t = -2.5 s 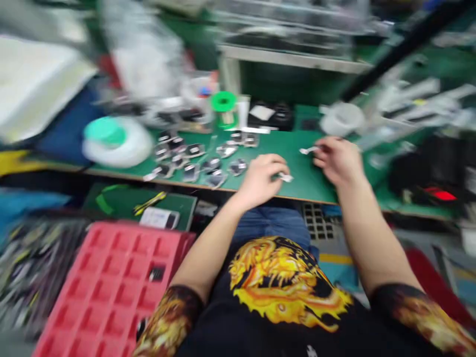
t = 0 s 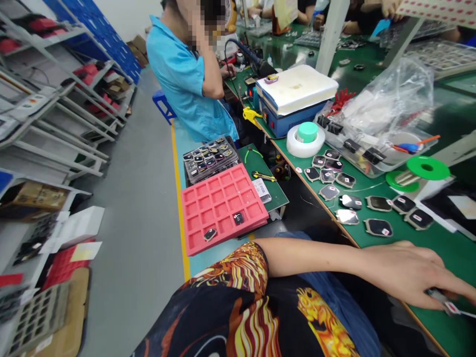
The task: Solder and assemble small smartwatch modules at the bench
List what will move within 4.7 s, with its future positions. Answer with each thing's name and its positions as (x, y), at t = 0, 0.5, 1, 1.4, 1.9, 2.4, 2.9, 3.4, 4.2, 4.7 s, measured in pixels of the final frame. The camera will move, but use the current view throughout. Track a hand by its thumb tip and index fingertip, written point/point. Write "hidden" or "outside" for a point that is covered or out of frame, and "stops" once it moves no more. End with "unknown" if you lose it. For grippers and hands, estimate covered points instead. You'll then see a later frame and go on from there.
smartwatch module with red arrow sticker: (445, 300) (448, 303) (450, 305) (450, 306) (452, 310) (454, 309) (452, 310) (453, 309) (458, 312) hidden
left hand: (448, 294)/(470, 313) (438, 304)/(464, 309) (439, 303)/(462, 311) (440, 305)/(458, 314) (443, 309)/(447, 316) (443, 308)/(446, 314) (444, 308)/(447, 314) (442, 308)/(449, 314) (439, 312)/(456, 325) (449, 328)/(446, 318)

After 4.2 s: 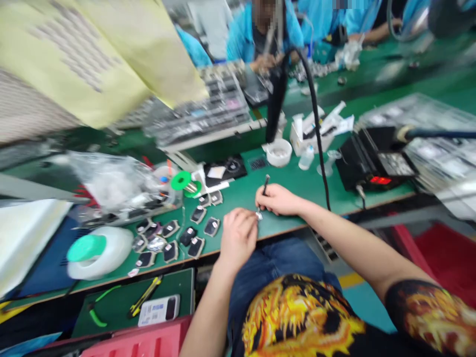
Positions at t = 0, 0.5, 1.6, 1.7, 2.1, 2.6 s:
black pen-style craft knife: (265, 189) (272, 184) (278, 187) (277, 188) stops
left hand: (257, 225)/(263, 220) (265, 223)/(262, 221) (268, 217)/(261, 216) (264, 214)/(260, 218) (264, 215)/(259, 218) (262, 219)/(260, 219)
right hand: (258, 202)/(260, 209) (261, 187)/(265, 192) (272, 191)/(284, 193) (271, 191)/(284, 193) (270, 192)/(284, 194) (270, 194)/(277, 194)

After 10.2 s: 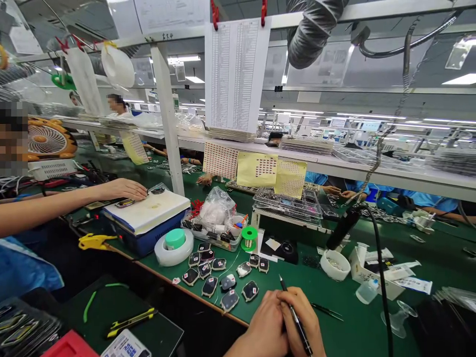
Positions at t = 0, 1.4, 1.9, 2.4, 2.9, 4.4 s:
black pen-style craft knife: (296, 319) (291, 320) (292, 323) (295, 329) (331, 321) (324, 332)
left hand: (294, 327)/(297, 309) (296, 325)/(297, 309) (297, 328)/(298, 314) (299, 333)/(299, 318) (299, 334)/(301, 335) (289, 328)/(296, 317)
right hand: (285, 305)/(278, 299) (281, 310)/(274, 304) (283, 313)/(276, 303) (285, 315)/(279, 307) (303, 293)/(299, 298) (297, 315)/(296, 313)

